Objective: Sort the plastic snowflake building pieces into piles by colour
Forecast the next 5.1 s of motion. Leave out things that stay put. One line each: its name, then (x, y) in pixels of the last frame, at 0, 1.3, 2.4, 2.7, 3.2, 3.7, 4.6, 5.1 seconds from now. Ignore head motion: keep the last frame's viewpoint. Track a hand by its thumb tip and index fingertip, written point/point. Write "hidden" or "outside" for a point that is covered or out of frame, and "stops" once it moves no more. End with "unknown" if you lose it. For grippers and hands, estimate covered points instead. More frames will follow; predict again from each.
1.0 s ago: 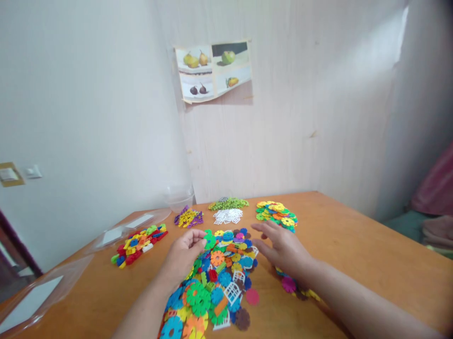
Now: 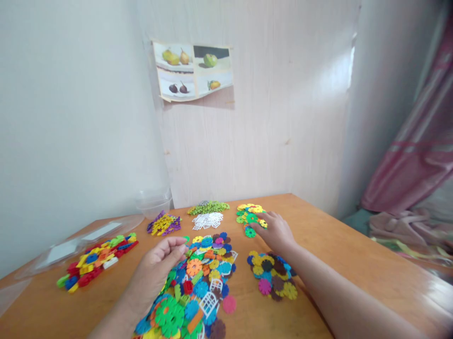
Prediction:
orange snowflake disc: (194, 267) (196, 269) (220, 250) (265, 218) hidden hidden hidden hidden
left hand: (186, 246)/(187, 244) (194, 269)/(195, 265) (199, 257)/(200, 253) (179, 243)/(177, 245) (162, 243)/(162, 246) (173, 265)/(174, 265) (138, 255)/(138, 256) (116, 268)/(115, 270)
right hand: (253, 223)/(255, 217) (248, 229)/(245, 224) (224, 258)/(223, 245) (265, 220)/(268, 217) (264, 223)/(268, 220) (252, 227)/(254, 233) (250, 231)/(250, 233) (247, 235)/(248, 237)

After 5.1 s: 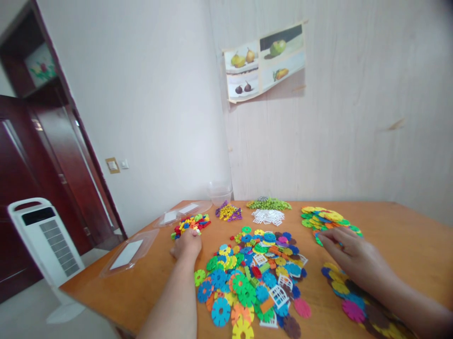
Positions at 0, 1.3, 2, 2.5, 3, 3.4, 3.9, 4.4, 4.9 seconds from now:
left hand: (199, 234)/(198, 236) (214, 247)/(216, 246) (218, 245)/(219, 244) (210, 240)/(209, 239) (193, 229)/(190, 229) (191, 231)/(191, 229) (199, 228)/(199, 227) (215, 247)/(215, 246) (192, 230)/(190, 230)
right hand: (321, 239)/(320, 241) (309, 252)/(301, 246) (308, 253)/(299, 250) stops

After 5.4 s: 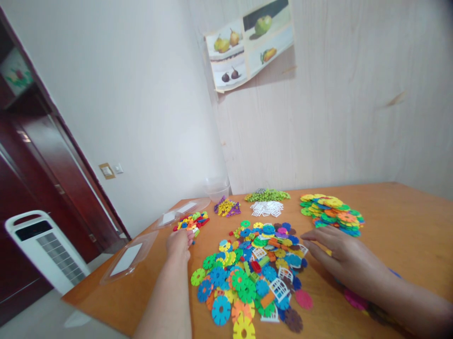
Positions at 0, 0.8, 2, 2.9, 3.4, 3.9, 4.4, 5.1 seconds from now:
left hand: (190, 231)/(188, 230) (192, 231)/(192, 231) (221, 235)/(224, 234) (195, 227)/(194, 228) (192, 230)/(190, 229) (224, 233)/(224, 230) (228, 240)/(229, 240) (192, 228)/(191, 228)

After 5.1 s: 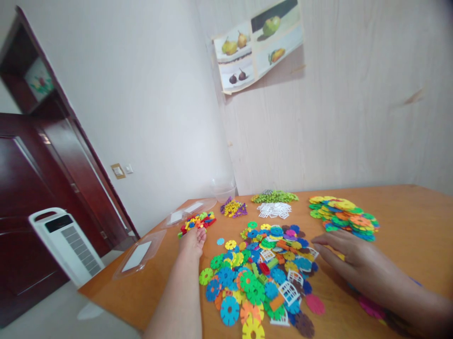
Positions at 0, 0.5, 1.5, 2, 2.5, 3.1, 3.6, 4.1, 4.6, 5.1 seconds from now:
left hand: (199, 228)/(198, 228) (205, 223)/(206, 224) (258, 244)/(261, 243) (250, 231)/(251, 227) unknown

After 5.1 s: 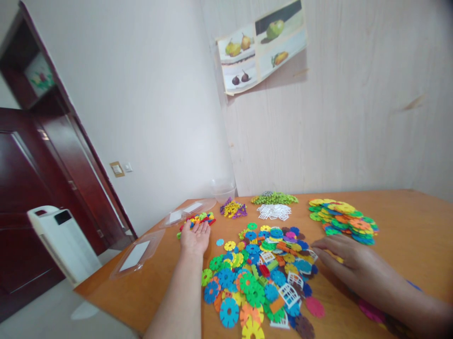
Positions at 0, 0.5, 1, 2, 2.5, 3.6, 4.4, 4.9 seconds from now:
left hand: (191, 220)/(198, 220) (200, 215)/(207, 216) (246, 236)/(249, 231) (246, 238)/(247, 238) (244, 234)/(244, 234) (197, 223)/(202, 222) (206, 216)/(216, 218) (221, 215)/(229, 221)
right hand: (318, 252)/(313, 253) (318, 252)/(312, 252) (318, 252)/(311, 253) (318, 251)/(313, 254) (317, 250)/(311, 250) (323, 252)/(318, 247) (324, 248)/(322, 243) (280, 240)/(278, 242)

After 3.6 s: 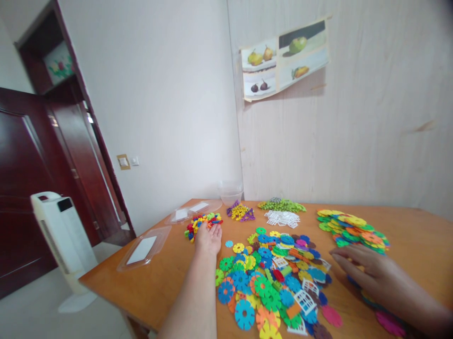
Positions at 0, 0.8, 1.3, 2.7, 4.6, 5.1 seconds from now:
left hand: (206, 222)/(210, 222) (216, 215)/(224, 218) (233, 216)/(238, 223) (236, 216)/(242, 222) stops
right hand: (337, 261)/(330, 257) (339, 257)/(334, 252) (295, 246)/(291, 247) (254, 231)/(252, 228) (279, 190)/(281, 191) unknown

